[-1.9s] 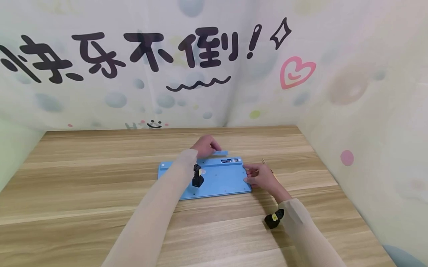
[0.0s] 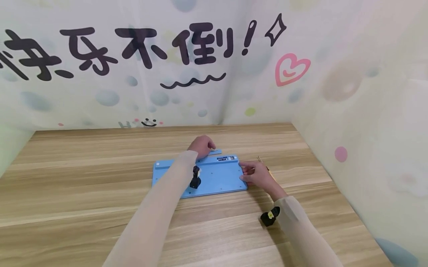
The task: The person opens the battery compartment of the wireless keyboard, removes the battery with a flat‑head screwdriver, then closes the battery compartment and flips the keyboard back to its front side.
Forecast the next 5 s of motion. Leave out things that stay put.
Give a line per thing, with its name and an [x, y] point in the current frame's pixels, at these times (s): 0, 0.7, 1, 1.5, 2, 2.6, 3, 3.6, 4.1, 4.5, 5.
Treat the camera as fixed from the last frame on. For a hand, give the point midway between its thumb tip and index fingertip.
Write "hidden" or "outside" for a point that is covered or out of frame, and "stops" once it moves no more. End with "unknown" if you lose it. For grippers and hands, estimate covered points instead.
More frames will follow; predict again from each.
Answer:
left hand: [212, 148] [209, 150] [208, 156] [203, 162] [199, 161] stops
right hand: [239, 170] [238, 170] [239, 170] [239, 170] [239, 170] [240, 169] [247, 163] [266, 157] [272, 165] [269, 172] [267, 175]

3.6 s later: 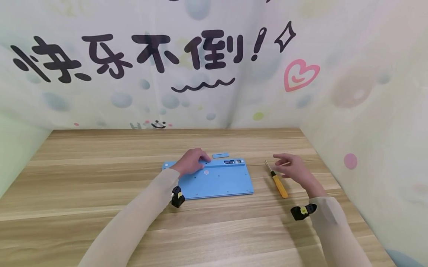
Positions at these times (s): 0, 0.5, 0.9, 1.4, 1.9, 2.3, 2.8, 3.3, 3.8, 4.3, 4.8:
yellow-handled flat-head screwdriver: [276, 179] [276, 179] [276, 178] [275, 179] [274, 179] [273, 178] [270, 173] [266, 166] [263, 164] [258, 163] [254, 161]
right hand: [273, 162] [279, 170] [275, 176] [274, 180] [273, 180] [272, 180] [270, 174] [268, 167] [265, 165] [260, 163] [257, 162]

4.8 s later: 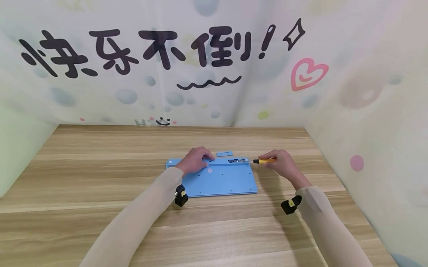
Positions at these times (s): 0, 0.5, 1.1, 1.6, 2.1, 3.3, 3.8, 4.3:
yellow-handled flat-head screwdriver: [261, 161] [261, 160] [260, 158] [257, 151] [255, 149] [259, 154] [259, 155] [247, 149]
right hand: [261, 161] [261, 161] [260, 158] [257, 152] [255, 151] [256, 155] [256, 156] [248, 147]

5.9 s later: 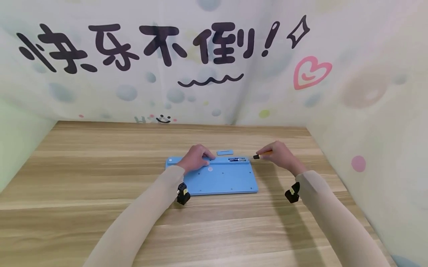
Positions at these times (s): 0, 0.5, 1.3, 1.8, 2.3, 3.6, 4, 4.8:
yellow-handled flat-head screwdriver: [261, 155] [262, 156] [262, 162] [263, 165] [267, 167] [276, 176] stops
left hand: [212, 160] [212, 160] [213, 161] [227, 159] [235, 159] [236, 162] stops
right hand: [258, 155] [260, 157] [260, 163] [262, 166] [266, 167] [274, 175] stops

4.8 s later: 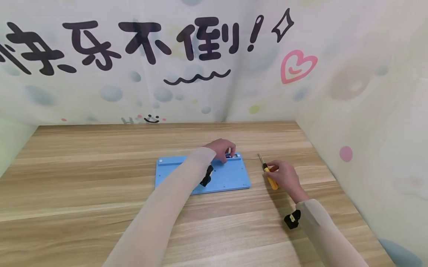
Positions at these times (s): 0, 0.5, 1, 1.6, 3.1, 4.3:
yellow-handled flat-head screwdriver: [267, 171] [268, 171] [260, 156] stops
right hand: [265, 169] [265, 167] [252, 165] [240, 169] stops

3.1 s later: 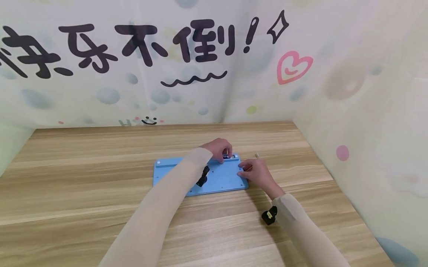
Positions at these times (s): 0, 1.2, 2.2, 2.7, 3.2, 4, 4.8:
small dark blue battery: [227, 156] [228, 156] [227, 157] [227, 155] [223, 152] [202, 150] [190, 152]
left hand: [226, 160] [227, 159] [228, 157] [229, 155] [226, 152] [204, 151] [190, 152]

